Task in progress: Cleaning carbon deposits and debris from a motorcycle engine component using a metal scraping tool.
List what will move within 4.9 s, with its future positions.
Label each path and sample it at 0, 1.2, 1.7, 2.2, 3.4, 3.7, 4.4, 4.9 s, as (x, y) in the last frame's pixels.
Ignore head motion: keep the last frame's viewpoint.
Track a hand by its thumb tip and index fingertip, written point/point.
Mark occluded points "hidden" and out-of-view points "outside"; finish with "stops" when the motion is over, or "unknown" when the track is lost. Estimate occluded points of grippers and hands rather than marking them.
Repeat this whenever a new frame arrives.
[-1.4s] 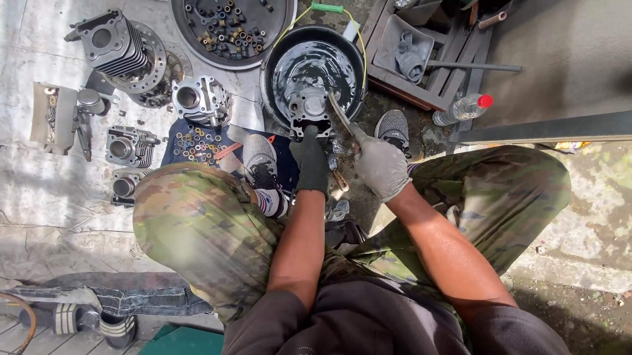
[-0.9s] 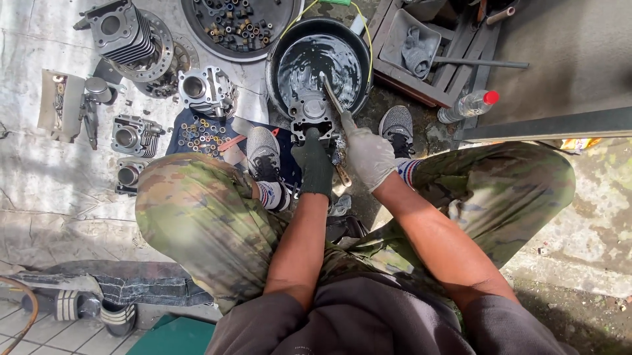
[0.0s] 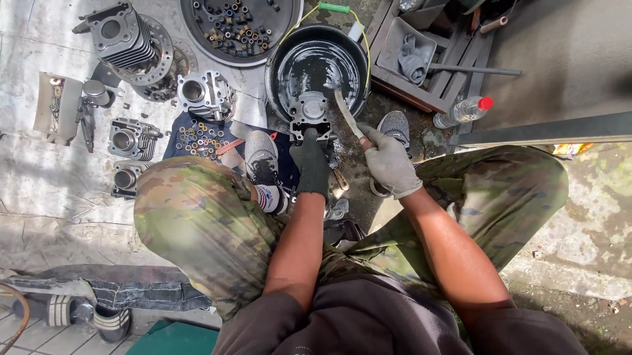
long-handled wire brush: (350, 119) (345, 110) (349, 131) (347, 114) (337, 101) (352, 122) (338, 102) (339, 112)
left hand: (316, 130)/(316, 136) (312, 134)/(311, 141) (311, 136)/(309, 144) (311, 134)/(308, 141) (301, 131)/(291, 137) (297, 131)/(288, 134) (298, 132)/(286, 134) (295, 130)/(281, 130)
right hand: (362, 145)/(356, 131) (348, 135)/(345, 115) (357, 165)/(353, 145) (346, 140)/(345, 117) (350, 133)/(341, 107) (360, 153)/(357, 130) (347, 113)/(345, 108) (355, 140)/(347, 120)

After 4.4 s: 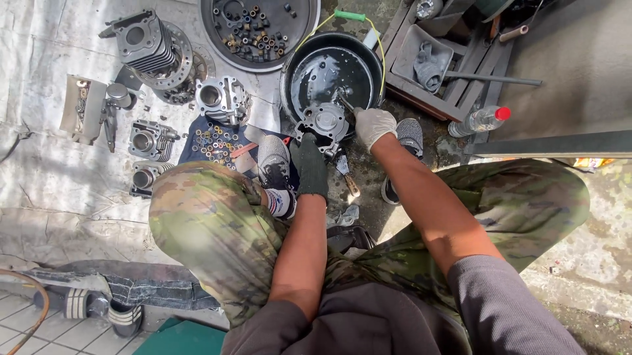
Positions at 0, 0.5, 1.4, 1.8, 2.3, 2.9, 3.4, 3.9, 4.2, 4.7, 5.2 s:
long-handled wire brush: (352, 108) (351, 120) (351, 123) (351, 113) (341, 102) (353, 105) (369, 105) (356, 110) (364, 114) (364, 114) (363, 125)
left hand: (311, 138)/(298, 139) (308, 136)/(294, 135) (310, 136)/(298, 137) (308, 135)/(296, 136) (307, 135)/(295, 136) (306, 129)/(296, 128) (305, 130)/(296, 127) (306, 132)/(299, 122) (306, 131)/(303, 123) (306, 131)/(298, 130) (302, 136)/(296, 129)
right hand: (360, 119)/(358, 115) (367, 148)/(360, 128) (363, 157)/(358, 137) (367, 139)/(358, 122) (356, 119)/(350, 113) (378, 122)/(367, 113) (396, 127)/(387, 109) (381, 128)/(367, 113) (395, 131)/(374, 114) (389, 135)/(378, 119) (395, 151)/(371, 127)

